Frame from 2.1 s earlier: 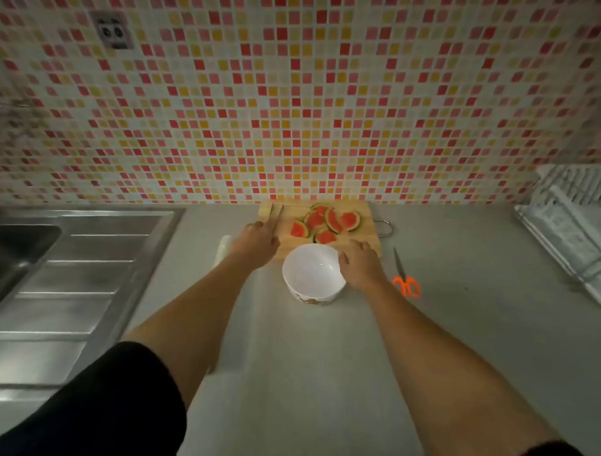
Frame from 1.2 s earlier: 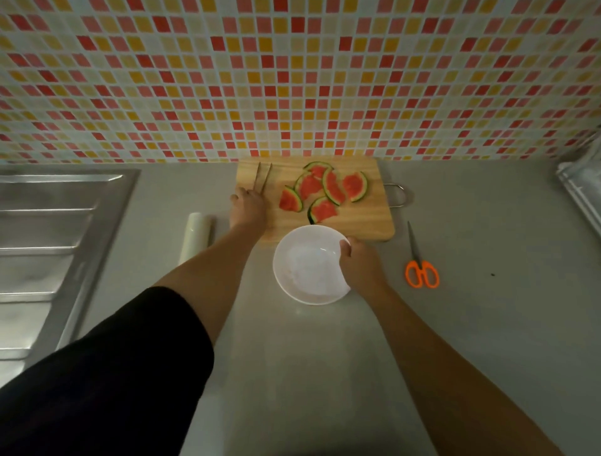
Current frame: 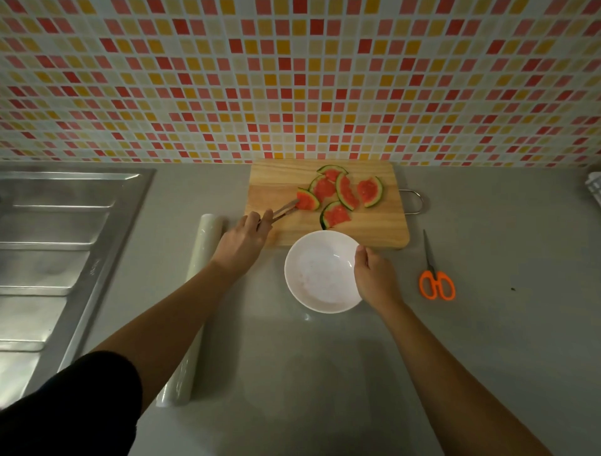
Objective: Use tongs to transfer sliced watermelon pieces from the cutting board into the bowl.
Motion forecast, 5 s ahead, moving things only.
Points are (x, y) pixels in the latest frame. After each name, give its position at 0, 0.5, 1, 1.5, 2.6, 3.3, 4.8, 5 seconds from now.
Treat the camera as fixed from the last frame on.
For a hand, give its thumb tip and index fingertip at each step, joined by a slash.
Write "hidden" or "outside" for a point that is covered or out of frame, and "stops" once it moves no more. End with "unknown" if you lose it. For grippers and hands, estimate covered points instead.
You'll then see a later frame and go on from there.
metal tongs: (276, 215) (273, 211) (271, 219) (282, 213) (289, 265) (307, 267) (313, 203) (304, 215)
small watermelon wedge: (306, 200) (302, 201) (301, 206) (305, 200) (321, 260) (325, 268) (319, 261) (319, 261)
left hand: (259, 230)/(260, 213) (265, 220)/(260, 212) (261, 224)/(259, 209) (258, 235)/(267, 207) (284, 260)/(283, 247) (302, 266)/(306, 249) (310, 206)/(309, 198) (301, 221)/(298, 208)

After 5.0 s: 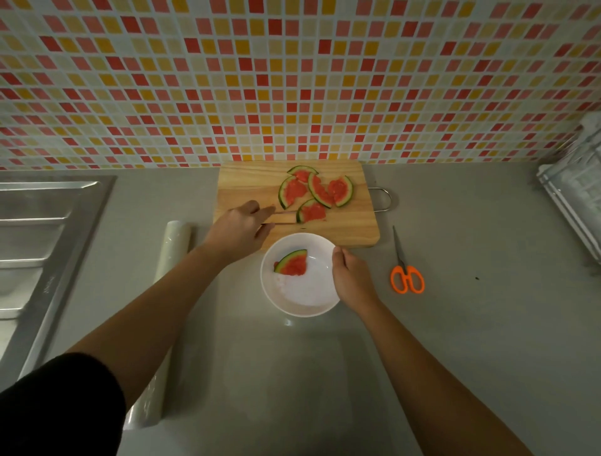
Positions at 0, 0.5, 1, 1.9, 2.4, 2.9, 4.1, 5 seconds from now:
metal tongs: (273, 217) (269, 221) (272, 204) (277, 210) (284, 200) (253, 209) (233, 224) (252, 222)
watermelon wedge with green rind: (311, 212) (308, 208) (311, 199) (310, 197) (312, 191) (269, 232) (281, 222) (296, 224)
long watermelon slice: (319, 191) (319, 191) (319, 191) (319, 191) (326, 187) (306, 200) stops
left hand: (271, 223)/(267, 210) (257, 230)/(263, 213) (260, 216)/(261, 197) (266, 208)/(266, 215) (270, 202)/(274, 206) (232, 215)/(237, 216) (220, 224)/(221, 224) (249, 225)/(243, 215)

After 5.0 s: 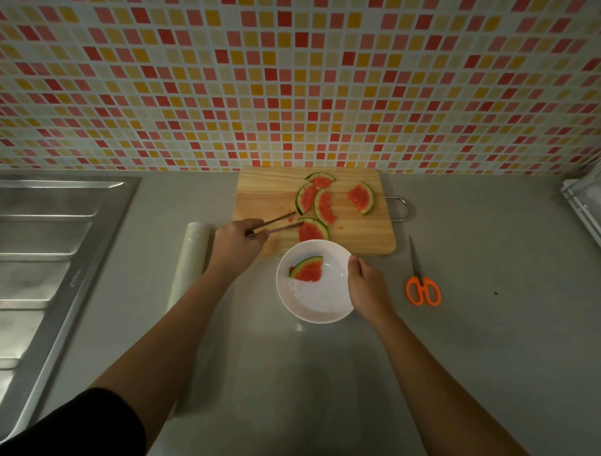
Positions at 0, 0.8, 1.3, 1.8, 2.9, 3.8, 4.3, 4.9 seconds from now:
metal tongs: (269, 227) (271, 242) (285, 228) (279, 239) (272, 208) (279, 185) (294, 205) (280, 232)
watermelon wedge with green rind: (313, 230) (304, 222) (306, 220) (310, 227) (336, 278) stops
long watermelon slice: (323, 207) (323, 207) (323, 207) (323, 207) (323, 207) (323, 207) (328, 204) (325, 243)
left hand: (267, 229)/(261, 220) (261, 252)/(263, 232) (269, 245)/(273, 223) (264, 255)/(264, 238) (263, 209)/(262, 209) (273, 182)/(273, 189) (285, 200)/(282, 212) (264, 226)/(267, 235)

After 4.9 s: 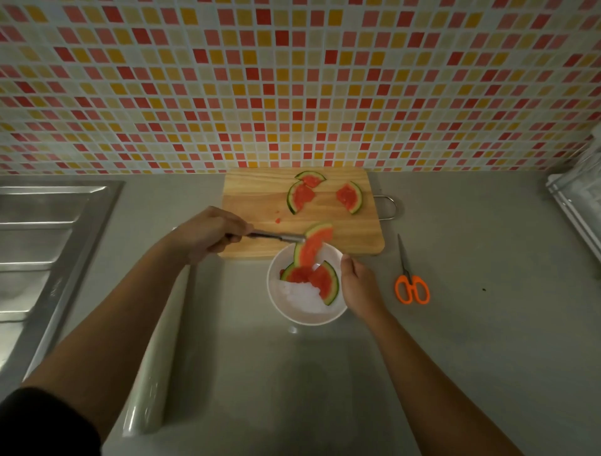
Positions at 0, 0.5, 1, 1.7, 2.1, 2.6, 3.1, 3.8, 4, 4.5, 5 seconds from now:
metal tongs: (267, 235) (288, 273) (271, 179) (292, 184) (293, 207) (301, 197) (276, 284) (294, 210) (300, 198) (319, 191) (323, 180)
long watermelon slice: (312, 244) (306, 297) (302, 292) stops
watermelon wedge with dark rind: (311, 179) (311, 179) (311, 179) (323, 197) (322, 197) (324, 192) (313, 288) (312, 305) stops
left hand: (250, 229)/(253, 238) (288, 258)/(277, 259) (265, 181)/(262, 183) (288, 180)/(288, 175) (281, 216)/(289, 198) (287, 206)/(293, 192) (266, 293)/(278, 274) (284, 206)/(283, 213) (294, 194)/(288, 203) (310, 188)/(313, 196) (317, 176)/(315, 187)

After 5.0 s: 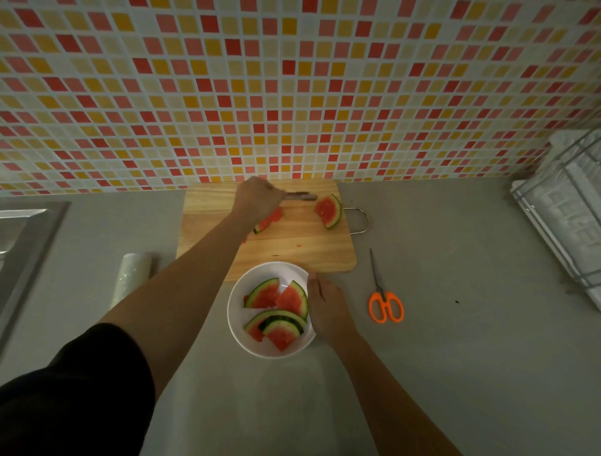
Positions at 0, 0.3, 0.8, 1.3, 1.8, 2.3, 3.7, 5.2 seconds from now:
metal tongs: (289, 196) (327, 213) (269, 210) (281, 216) (278, 208) (256, 219) (211, 227) (237, 241)
broad watermelon wedge: (329, 211) (332, 210) (298, 204) (301, 199) (301, 194) (282, 203) (267, 303) (267, 303)
left hand: (282, 192)/(281, 204) (320, 207)/(315, 204) (266, 218)/(263, 205) (259, 234)/(267, 212) (253, 226)/(262, 208) (236, 230)/(239, 220) (203, 230)/(205, 231) (223, 254)/(223, 238)

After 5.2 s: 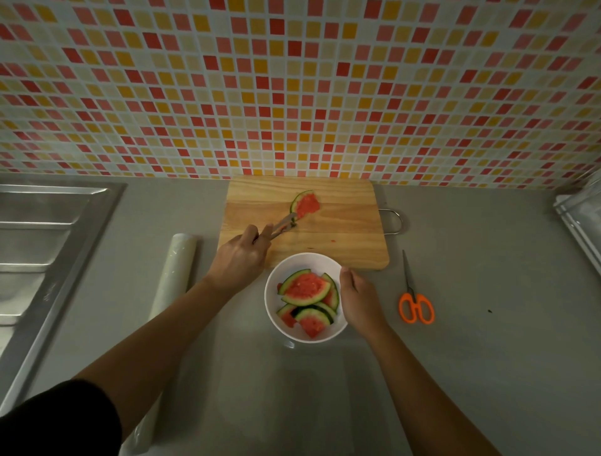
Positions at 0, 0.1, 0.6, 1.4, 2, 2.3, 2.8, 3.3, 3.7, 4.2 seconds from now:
metal tongs: (277, 230) (277, 228) (273, 222) (269, 215) (271, 210) (268, 210) (260, 301) (258, 313) (276, 302) (258, 241)
curved watermelon slice: (305, 204) (305, 203) (303, 201) (301, 201) (303, 199) (298, 192) (308, 308) (306, 314) stops
left hand: (264, 241)/(264, 227) (266, 240)/(264, 226) (265, 233)/(262, 225) (264, 220)/(258, 208) (266, 211)/(268, 215) (258, 216)/(258, 219) (249, 306)/(254, 296) (254, 326)/(257, 297) (269, 305)/(267, 291) (251, 249)/(248, 239)

